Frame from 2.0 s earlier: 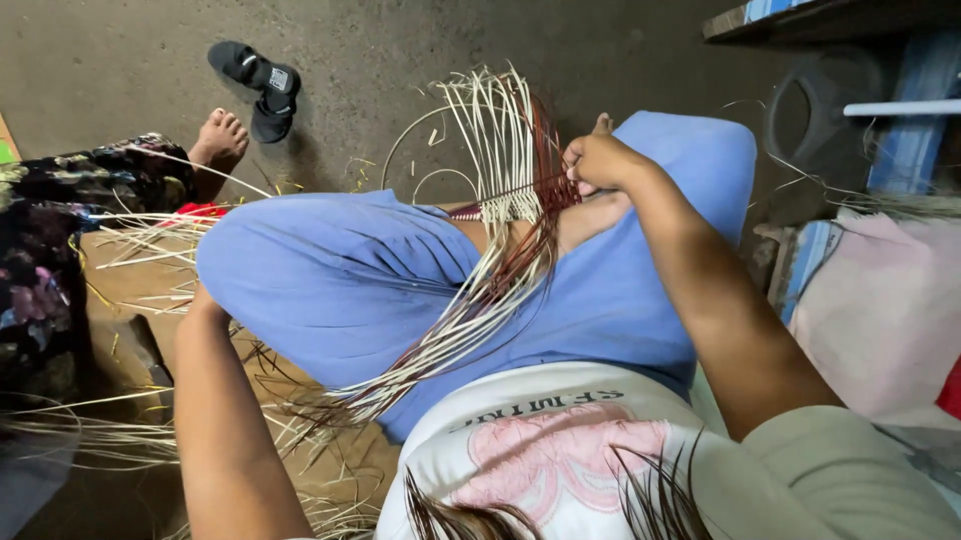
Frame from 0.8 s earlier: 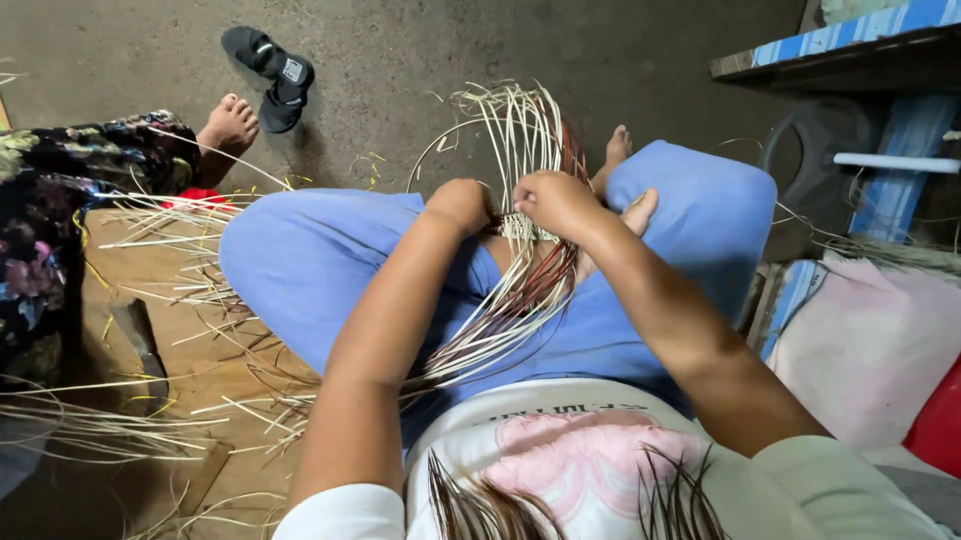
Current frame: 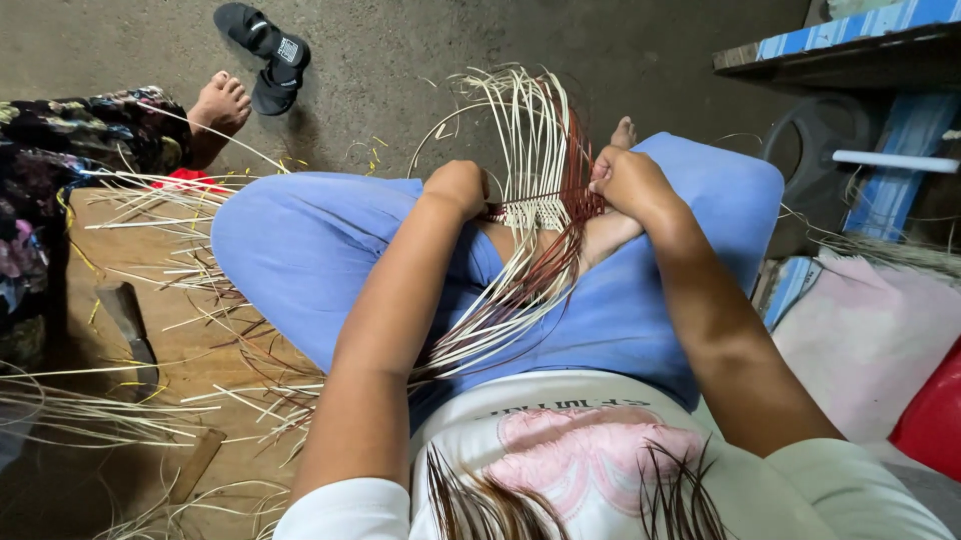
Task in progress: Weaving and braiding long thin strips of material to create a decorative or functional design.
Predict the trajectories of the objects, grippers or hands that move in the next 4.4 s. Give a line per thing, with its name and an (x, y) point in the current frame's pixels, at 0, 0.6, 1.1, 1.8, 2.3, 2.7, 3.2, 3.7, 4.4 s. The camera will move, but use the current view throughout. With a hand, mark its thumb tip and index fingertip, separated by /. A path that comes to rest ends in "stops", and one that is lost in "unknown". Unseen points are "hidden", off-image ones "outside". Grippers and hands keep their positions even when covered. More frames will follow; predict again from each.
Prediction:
left hand: (482, 204)/(482, 198) (489, 210)/(495, 202) (490, 210)/(497, 202) (490, 210)/(496, 200) (490, 205)/(490, 199) (491, 198)/(501, 197) (492, 203)/(494, 202) (503, 200)/(501, 197) (495, 202)/(495, 204)
right hand: (596, 189)/(602, 182) (510, 200)/(507, 200) (512, 206)/(512, 203) (505, 191)/(507, 192) (501, 221)/(504, 211) (512, 226)/(512, 216) (506, 229)/(511, 217) (499, 217)/(500, 212) (503, 226)/(510, 222)

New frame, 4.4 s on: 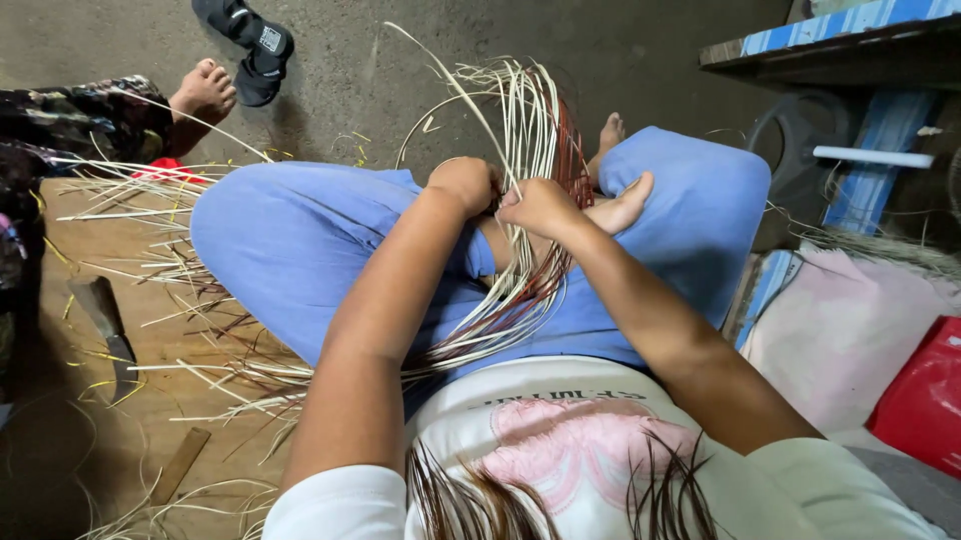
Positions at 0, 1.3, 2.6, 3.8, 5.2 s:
right hand: (499, 216)/(507, 212) (504, 179)/(516, 177) (506, 195)/(517, 199) (502, 172)/(512, 171) (509, 142)/(512, 162)

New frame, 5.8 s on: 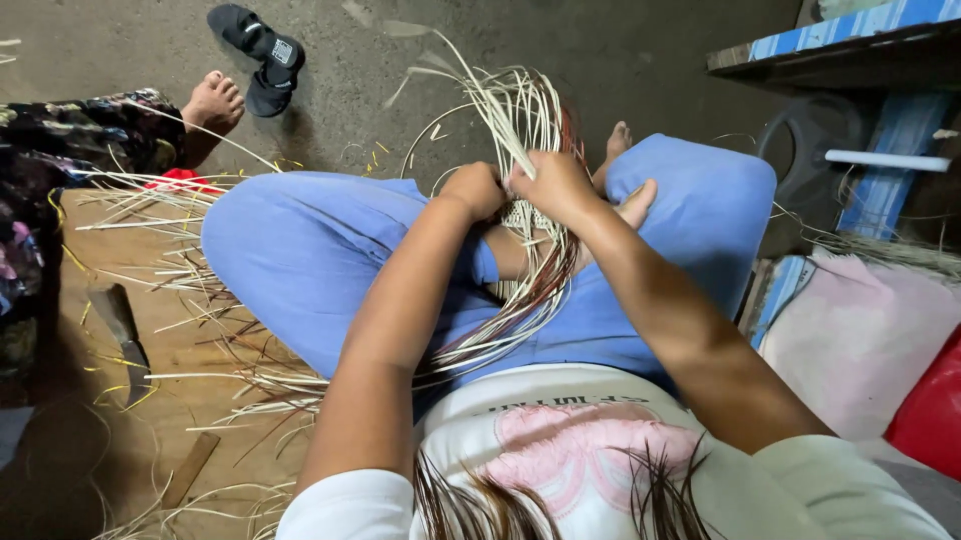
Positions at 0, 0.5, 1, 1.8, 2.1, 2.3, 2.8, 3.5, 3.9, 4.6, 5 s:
right hand: (511, 183)/(520, 185) (519, 179)/(524, 167) (524, 210)/(534, 209) (531, 218)/(533, 204) (519, 212)/(532, 218) (516, 175)/(520, 190) (513, 182)/(527, 181) (520, 212)/(526, 207) (519, 207)/(530, 213) (515, 169)/(525, 169) (520, 182)/(521, 168)

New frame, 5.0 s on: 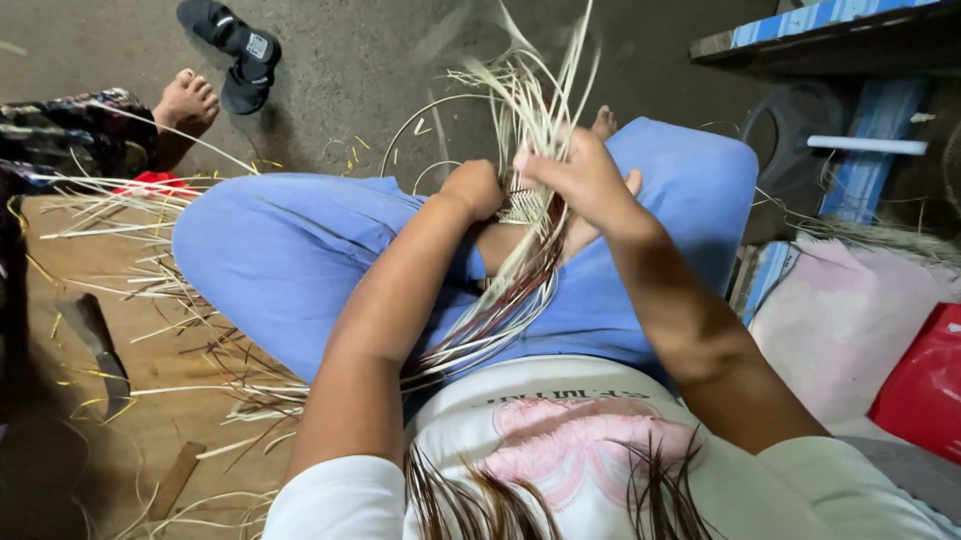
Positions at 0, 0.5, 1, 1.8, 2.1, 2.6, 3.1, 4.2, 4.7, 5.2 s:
right hand: (512, 178)/(511, 164) (507, 217)/(521, 215) (511, 129)/(520, 132) (517, 184)/(526, 174) (517, 214)/(524, 199) (514, 216)/(537, 213) (521, 100)/(516, 117) (519, 213)/(542, 211) (518, 125)/(515, 124) (511, 194)/(530, 206)

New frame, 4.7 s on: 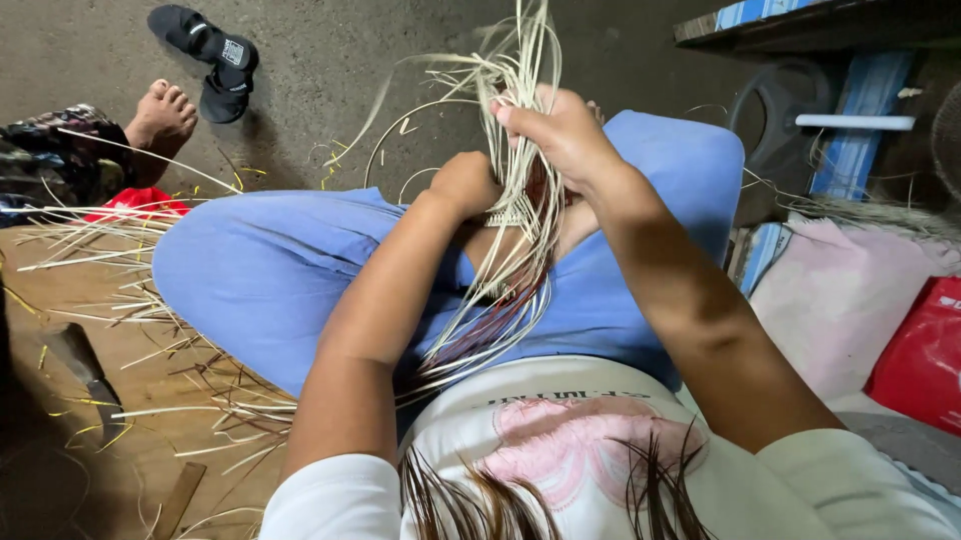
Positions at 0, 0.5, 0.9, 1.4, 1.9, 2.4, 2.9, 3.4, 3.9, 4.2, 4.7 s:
right hand: (503, 123)/(500, 122) (499, 196)/(520, 206) (506, 216)/(532, 219) (497, 144)/(506, 171) (508, 162)/(524, 170) (516, 200)/(539, 202) (510, 171)/(515, 184) (509, 168)/(519, 177) (511, 191)/(519, 196) (520, 217)/(539, 213) (520, 160)/(521, 171)

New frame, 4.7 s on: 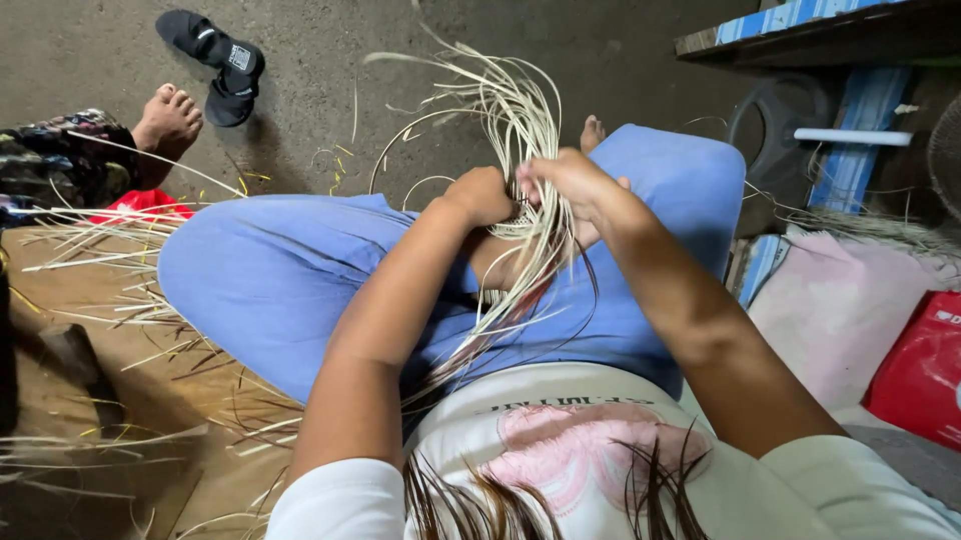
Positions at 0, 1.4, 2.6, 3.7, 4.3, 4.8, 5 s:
left hand: (508, 202)/(497, 205) (510, 198)/(501, 199) (513, 193)/(506, 195) (517, 191)/(508, 193) (519, 190)/(518, 189) (517, 202)/(509, 200) (513, 199)/(505, 196)
right hand: (525, 164)/(526, 175) (519, 204)/(533, 204) (522, 217)/(548, 220) (526, 191)/(540, 186) (522, 224)/(554, 221) (536, 128)/(550, 123) (522, 156)/(540, 153)

